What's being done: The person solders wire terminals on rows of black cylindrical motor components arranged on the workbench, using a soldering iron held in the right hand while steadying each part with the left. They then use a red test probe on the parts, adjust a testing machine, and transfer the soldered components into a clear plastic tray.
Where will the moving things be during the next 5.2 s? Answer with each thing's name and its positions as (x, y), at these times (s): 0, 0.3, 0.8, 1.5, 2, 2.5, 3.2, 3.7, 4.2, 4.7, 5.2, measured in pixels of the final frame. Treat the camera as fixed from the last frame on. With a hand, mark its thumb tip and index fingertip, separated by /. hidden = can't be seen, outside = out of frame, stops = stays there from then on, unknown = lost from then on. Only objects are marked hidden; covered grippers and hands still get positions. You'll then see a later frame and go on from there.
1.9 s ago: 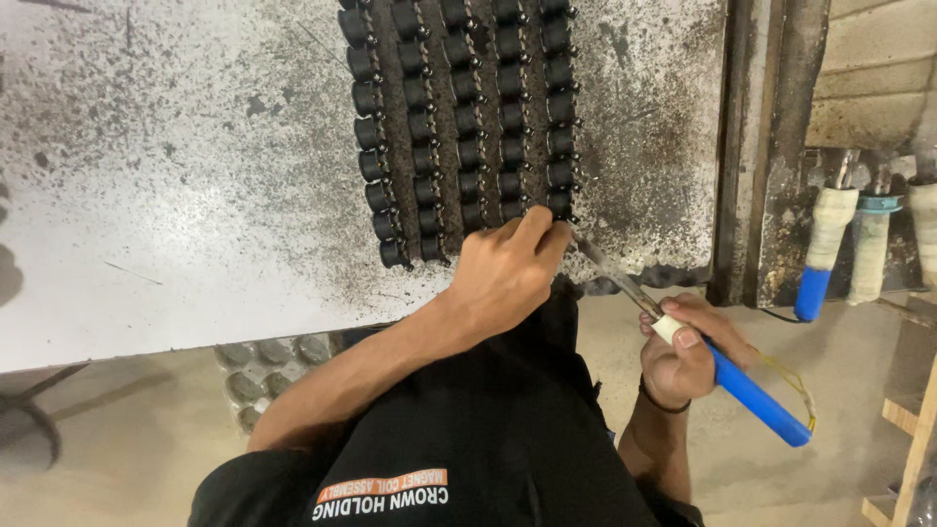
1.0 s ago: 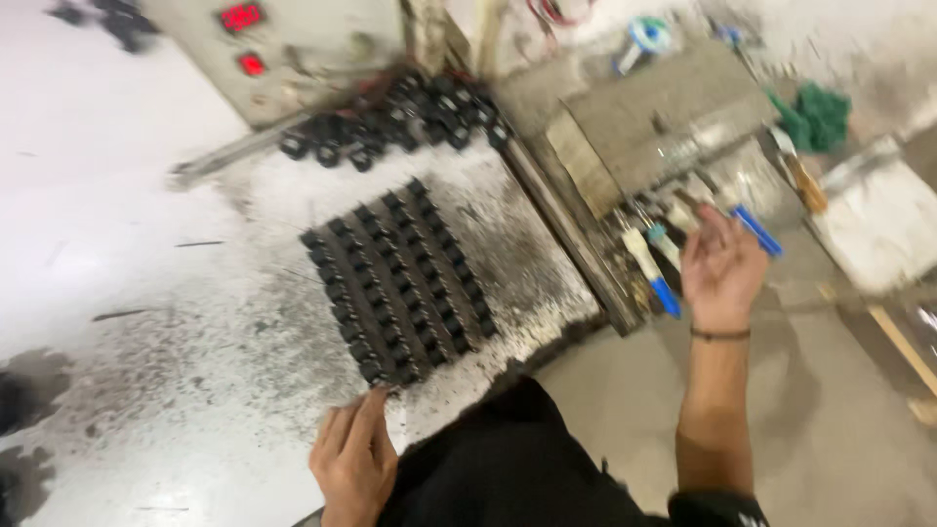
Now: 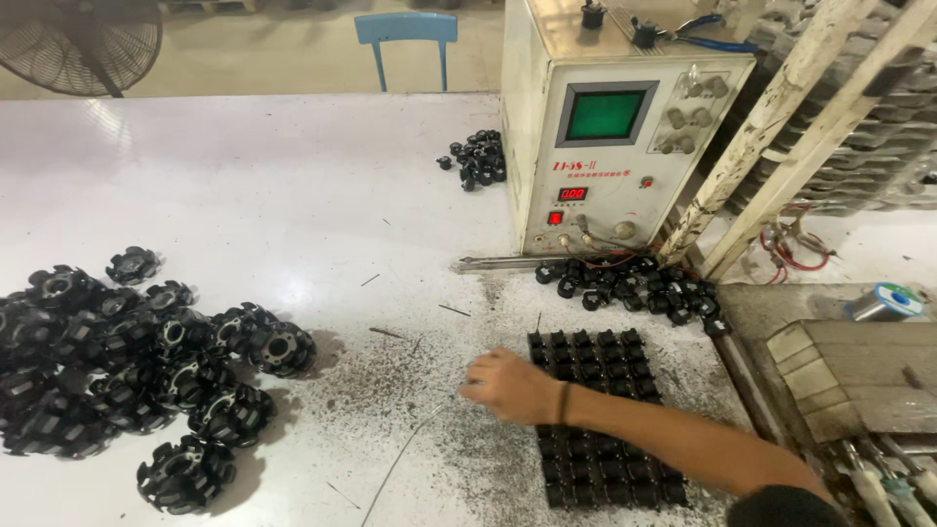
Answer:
two-pronged test probe with red leads: (776, 243) (776, 243) (798, 215) (872, 187) outside (874, 280) (771, 466) (784, 502) (751, 495) (749, 468) (748, 449)
left hand: (360, 508)/(356, 487) (406, 437)/(403, 418) (505, 231)/(496, 213) (505, 179)/(490, 169) (428, 328)/(429, 320) (353, 505)/(374, 486) outside/(346, 523) outside outside/(349, 526) stops
right hand: (476, 389)/(462, 391) (759, 304)/(759, 304) (779, 210)/(816, 219) (771, 197)/(779, 198) (882, 169)/(911, 185) unknown

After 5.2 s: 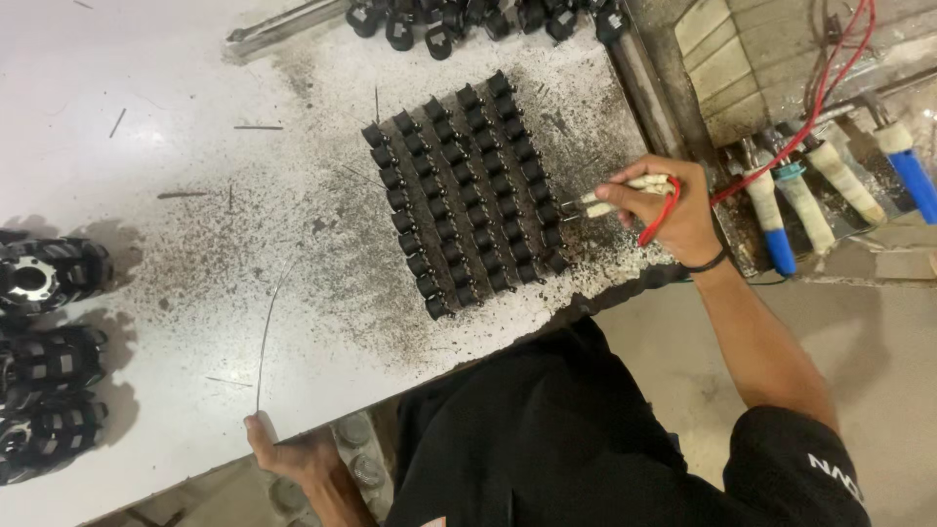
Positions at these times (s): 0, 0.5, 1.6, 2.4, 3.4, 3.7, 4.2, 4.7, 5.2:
two-pronged test probe with red leads: (622, 195) (627, 179) (595, 140) (594, 92) (578, 46) (559, 47) (524, 57) (534, 80) (551, 106)
left hand: (249, 423)/(261, 386) (249, 421)/(261, 383) (245, 423)/(263, 388) (248, 416)/(222, 428) (250, 414)/(228, 424) (251, 412)/(225, 434) (251, 412)/(215, 432) (249, 411)/(226, 430) (252, 414)/(227, 442)
right hand: (608, 195)/(614, 192) (604, 179)/(610, 176) (579, 140)/(584, 135) (573, 95)/(580, 90) (550, 41)/(558, 37) (527, 37)/(536, 36) (500, 52)/(506, 48) (518, 81)/(525, 75) (532, 106)/(539, 100)

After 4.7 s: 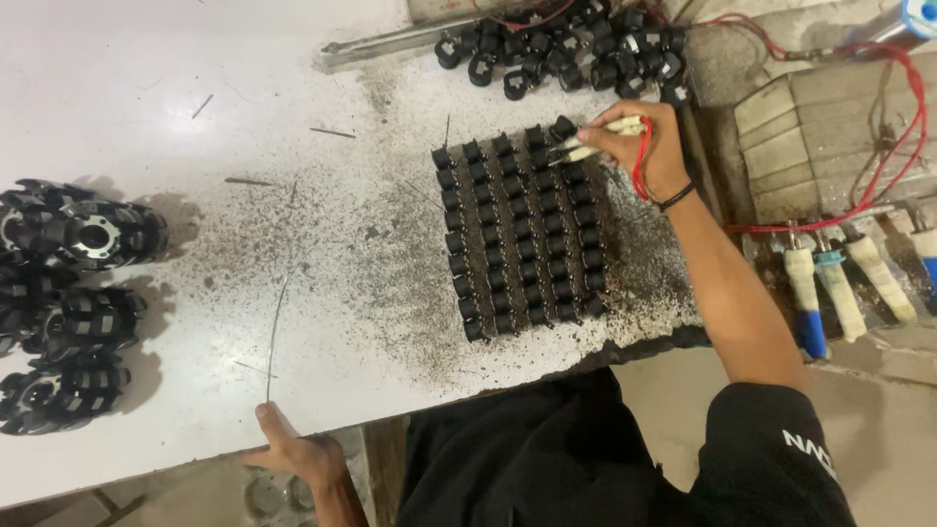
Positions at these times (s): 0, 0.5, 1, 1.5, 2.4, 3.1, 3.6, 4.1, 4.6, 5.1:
two-pronged test probe with red leads: (600, 138) (613, 164) (613, 187) (627, 204) (613, 236) (617, 260) (623, 286) (627, 309) (608, 317) (597, 310)
right hand: (585, 136)/(592, 132) (595, 161)/(602, 156) (598, 184)/(603, 178) (607, 200)/(614, 191) (595, 228)/(601, 222) (598, 255)/(607, 249) (605, 278)/(613, 271) (608, 304)/(617, 296) (589, 320)/(603, 310) (577, 311)/(588, 300)

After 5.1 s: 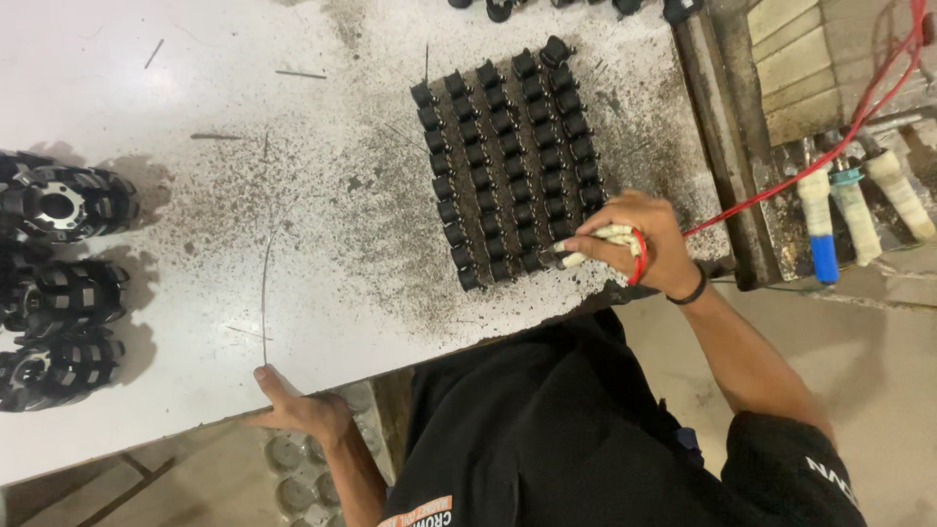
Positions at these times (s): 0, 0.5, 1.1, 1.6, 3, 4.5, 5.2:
two-pronged test probe with red leads: (597, 246) (610, 228) (588, 192) (590, 168) (578, 140) (567, 63) (555, 62)
right hand: (576, 248)/(587, 236) (585, 226)/(598, 215) (571, 191)/(581, 184) (570, 169)/(580, 160) (554, 139)/(565, 130) (545, 63)/(557, 54) (529, 64)/(540, 55)

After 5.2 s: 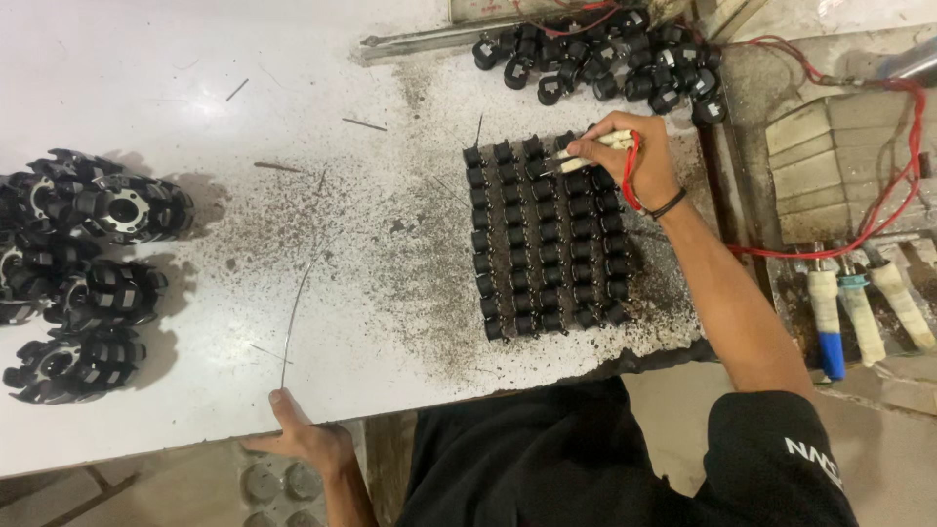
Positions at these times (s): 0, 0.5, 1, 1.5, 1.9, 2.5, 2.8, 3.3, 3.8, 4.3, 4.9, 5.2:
two-pronged test probe with red leads: (594, 151) (588, 129) (571, 133) (570, 142) (565, 156) (571, 180) (580, 190) (568, 203) (570, 228) (591, 246) (595, 266) (573, 271)
right hand: (572, 150)/(581, 143) (564, 118)/(571, 115) (550, 125)/(559, 121) (546, 138)/(557, 133) (546, 153)/(555, 148) (554, 175)/(563, 169) (560, 186)/(572, 181) (551, 202)/(560, 196) (551, 224)/(561, 218) (567, 240)/(583, 234) (573, 260)/(585, 253) (557, 266)/(566, 261)

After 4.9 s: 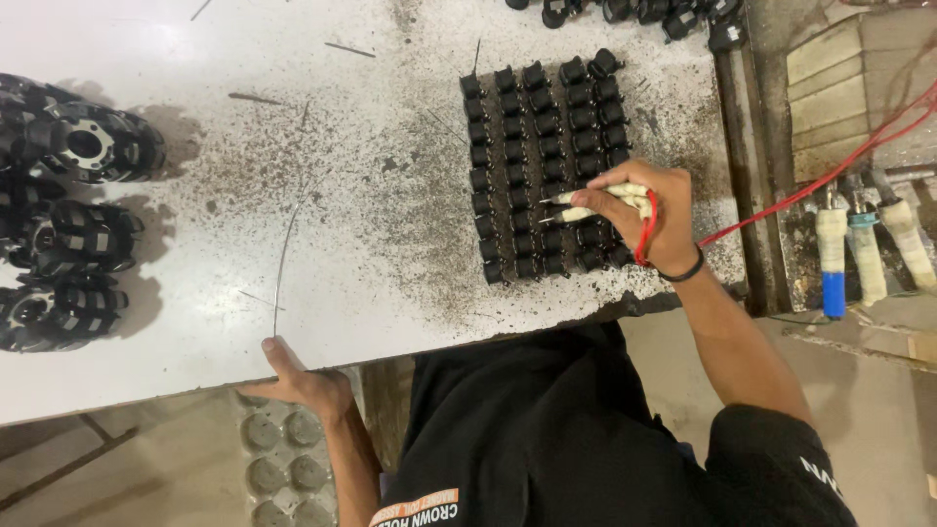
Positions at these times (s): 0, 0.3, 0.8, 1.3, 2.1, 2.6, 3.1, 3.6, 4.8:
two-pronged test probe with red leads: (600, 202) (577, 208) (589, 238) (594, 266) (554, 259) (551, 256) (560, 229) (545, 234) (536, 184)
right hand: (577, 196)/(589, 188) (560, 204)/(569, 198) (568, 236)/(580, 226) (573, 265)/(586, 251) (536, 263)/(545, 249) (534, 257)/(540, 245) (541, 231)/(550, 218) (525, 236)/(538, 224) (515, 182)/(524, 173)

